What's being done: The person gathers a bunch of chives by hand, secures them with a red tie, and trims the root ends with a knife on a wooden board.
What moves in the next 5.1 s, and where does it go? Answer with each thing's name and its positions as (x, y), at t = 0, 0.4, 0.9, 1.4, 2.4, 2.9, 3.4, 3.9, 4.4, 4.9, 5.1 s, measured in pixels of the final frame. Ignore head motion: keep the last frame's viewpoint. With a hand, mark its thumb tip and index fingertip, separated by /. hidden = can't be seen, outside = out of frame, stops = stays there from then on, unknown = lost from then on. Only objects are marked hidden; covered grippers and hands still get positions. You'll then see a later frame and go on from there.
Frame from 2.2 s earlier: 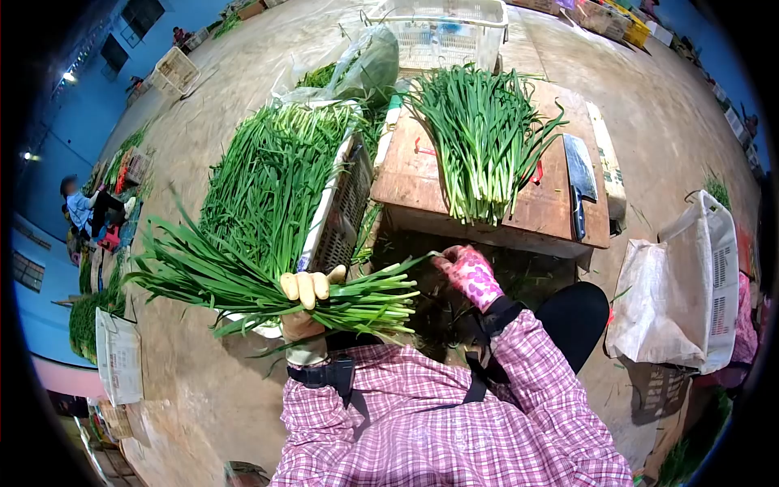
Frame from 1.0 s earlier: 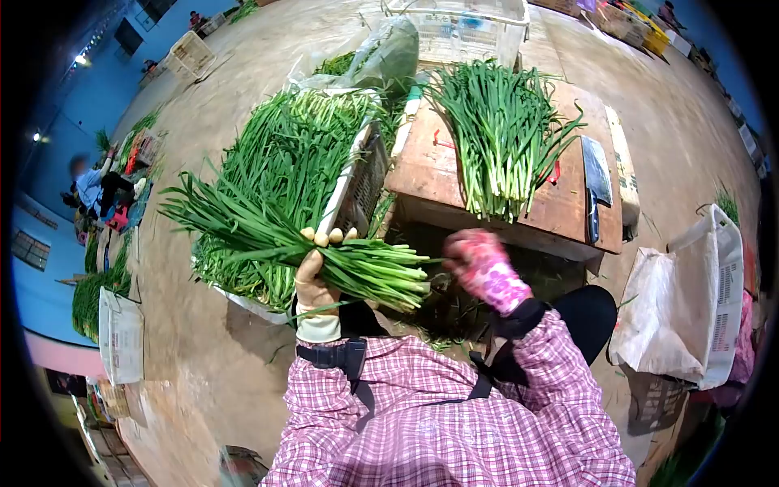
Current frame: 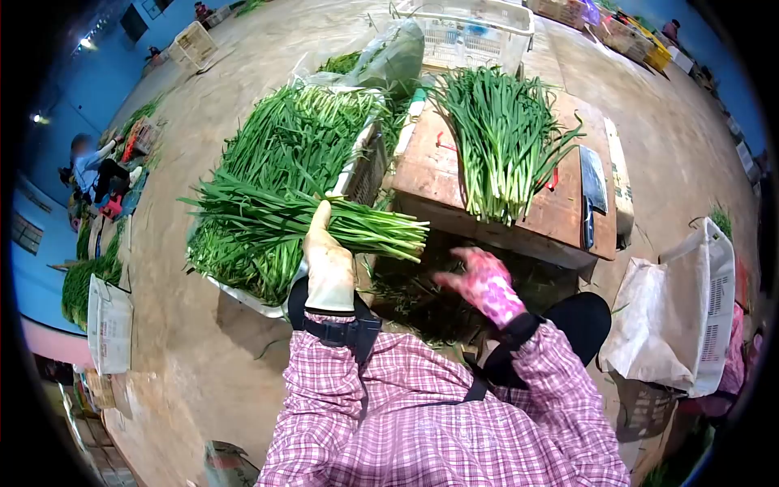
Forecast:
small bunch of chives: (304, 219) (309, 219) (312, 221) (307, 227) (287, 229) (301, 227) (305, 225) (307, 226) (299, 221) (295, 225) (288, 218)
left hand: (331, 203)/(341, 195) (326, 207)/(339, 198) (331, 211)/(339, 199) (326, 217)/(333, 202) (296, 222)/(299, 205) (329, 223)/(337, 206) (336, 218)/(346, 207) (330, 221)/(337, 211) (323, 225)/(323, 201) (277, 208)/(282, 197) (267, 203)/(273, 192)
right hand: (444, 276)/(456, 264) (439, 251)/(441, 242) (435, 245)/(438, 240) (421, 252)/(427, 242) (436, 250)/(442, 237) (425, 255)/(416, 247) (422, 266)/(413, 254) (424, 269)/(418, 260) (408, 249)/(417, 245) (408, 254)/(411, 219) (425, 238)/(422, 237)

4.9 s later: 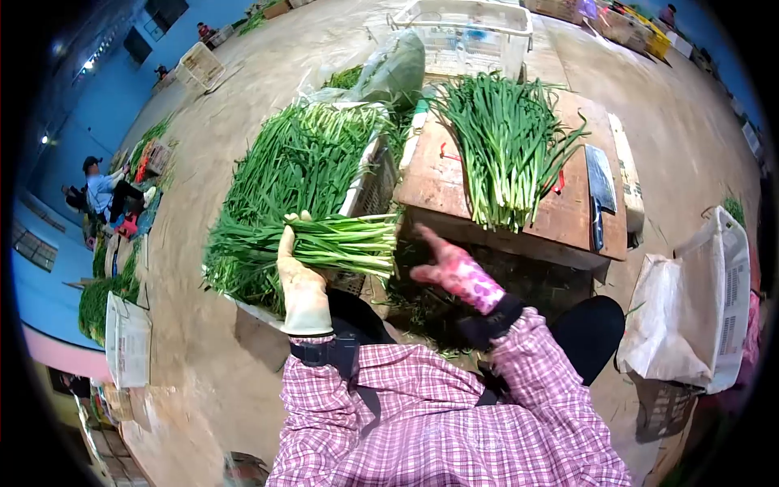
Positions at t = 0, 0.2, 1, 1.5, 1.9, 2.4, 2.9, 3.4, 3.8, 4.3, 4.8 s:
small bunch of chives: (304, 243) (297, 236) (320, 221) (328, 232) (406, 206) (419, 218) (415, 216) (408, 216) (405, 220) (404, 217) (394, 204)
left hand: (286, 228)/(290, 217) (276, 223)/(281, 212) (314, 209)/(329, 194) (354, 219)/(370, 218) (412, 215)/(421, 219) (422, 261)/(453, 261) (441, 257)/(452, 254) (434, 253)/(443, 245) (427, 253)/(446, 243) (434, 259)/(443, 252) (429, 267)/(433, 258)
right hand: (413, 267)/(417, 232) (430, 251)/(428, 250) (423, 288)/(422, 280) (410, 294)/(411, 225) (433, 288)/(430, 283) (444, 291)/(437, 288) (451, 254)/(459, 241) (504, 266)/(497, 269) (442, 273)/(453, 259) (444, 275)/(449, 272) (436, 182)/(440, 174)

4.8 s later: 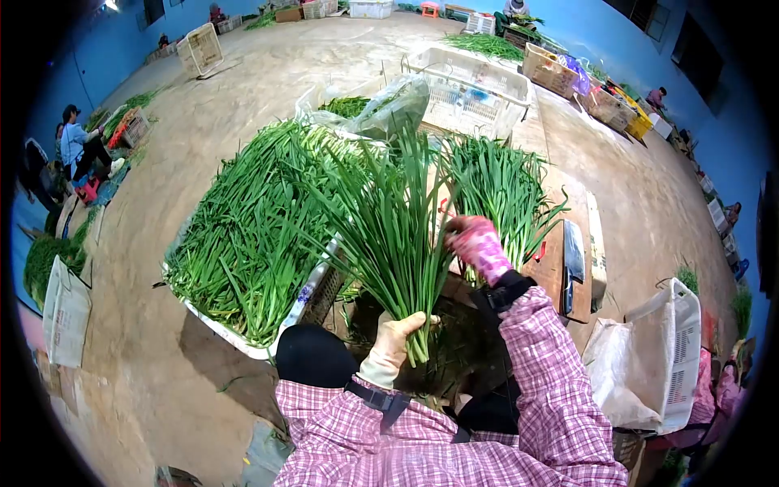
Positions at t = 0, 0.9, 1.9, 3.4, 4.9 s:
small bunch of chives: (396, 250) (399, 263) (401, 262) (413, 267) (430, 268)
left hand: (422, 315)/(425, 306) (428, 306)/(432, 302) (428, 301)/(440, 294) (433, 309)/(436, 302) (438, 306)/(449, 306)
right hand: (441, 236)/(444, 229) (442, 334)/(457, 303) (443, 320)/(449, 315) (485, 322)/(507, 292) (446, 363)/(437, 369)

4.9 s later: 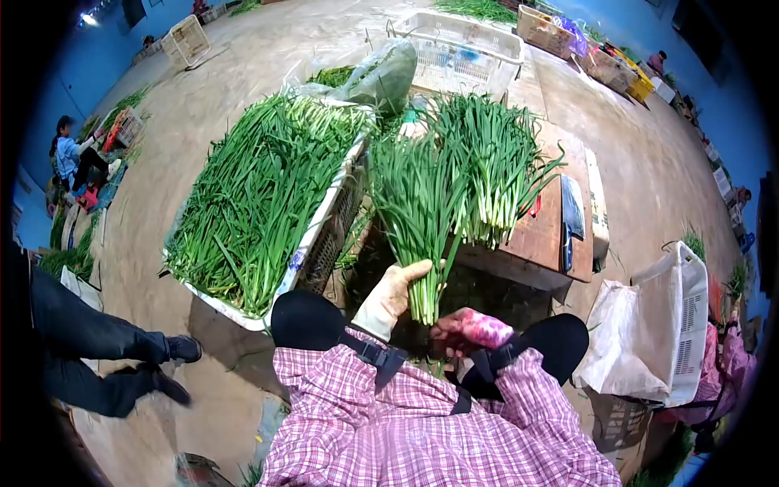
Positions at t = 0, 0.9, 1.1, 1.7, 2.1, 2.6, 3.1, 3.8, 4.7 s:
small bunch of chives: (417, 225) (417, 242) (417, 245) (460, 88) (424, 107) (357, 189) (362, 200) (335, 196) (365, 200)
left hand: (427, 264)/(440, 264) (429, 289)/(439, 281) (431, 294)/(439, 291) (457, 180)/(448, 147) (444, 179)/(426, 147) (396, 216)/(412, 214) (397, 225)/(406, 223) (367, 209)/(373, 204) (410, 235)/(414, 232)
right hand: (439, 323)/(431, 331) (456, 263)/(447, 263) (437, 260)/(434, 266) (471, 163)/(454, 146) (423, 168)/(417, 146) (456, 260)/(459, 252) (442, 266)/(437, 253) (475, 288)/(476, 283) (416, 284)/(428, 253)

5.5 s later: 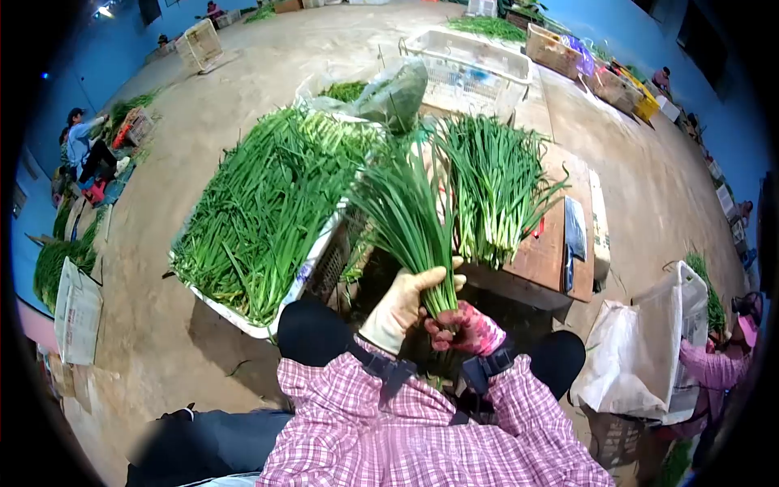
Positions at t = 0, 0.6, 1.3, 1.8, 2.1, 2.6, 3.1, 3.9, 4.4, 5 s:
small bunch of chives: (416, 234) (411, 222) (421, 226) (420, 233) (427, 231) (423, 235) (410, 241) (436, 182) (502, 174) (503, 177)
left hand: (442, 271)/(451, 260) (442, 285)/(445, 267) (447, 296)/(446, 276) (439, 293)/(441, 291) (442, 301)/(442, 284) (439, 294)/(440, 287) (441, 275)/(449, 265) (473, 230)/(477, 218) (493, 166)/(481, 161) (518, 206)/(527, 189)
right hand: (443, 316)/(426, 316) (463, 231)/(463, 203) (462, 216)/(467, 201) (489, 336)/(478, 320) (467, 243)/(471, 238) (499, 290)/(501, 275) (489, 275)/(489, 266) (452, 281)/(471, 257) (501, 206)/(494, 207) (507, 257)/(491, 267)

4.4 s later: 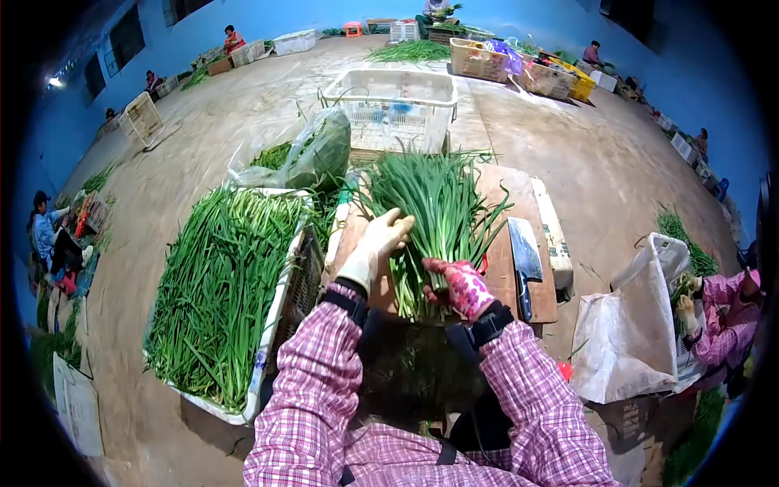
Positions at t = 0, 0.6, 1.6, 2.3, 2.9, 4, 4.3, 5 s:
large bunch of chives: (444, 219) (444, 219) (444, 219) (444, 219) (433, 228) (408, 227) (404, 231) (400, 232)
red tie: hidden (372, 247) (372, 247) (374, 248) (461, 231) (475, 245) (469, 234) (478, 240)
left hand: (415, 219)/(404, 213) (451, 253)/(458, 232) (450, 254)/(455, 237) (369, 248)/(369, 245) (439, 244)/(437, 246) (470, 253)/(468, 248) (467, 247)/(466, 243) (475, 260)/(474, 258)
right hand: (428, 263)/(423, 263) (444, 315)/(432, 325) (468, 246)/(467, 245) (460, 238)/(462, 236) (463, 229)/(466, 230) (476, 252)/(476, 247) (472, 239)/(469, 235) (474, 242)/(469, 237)

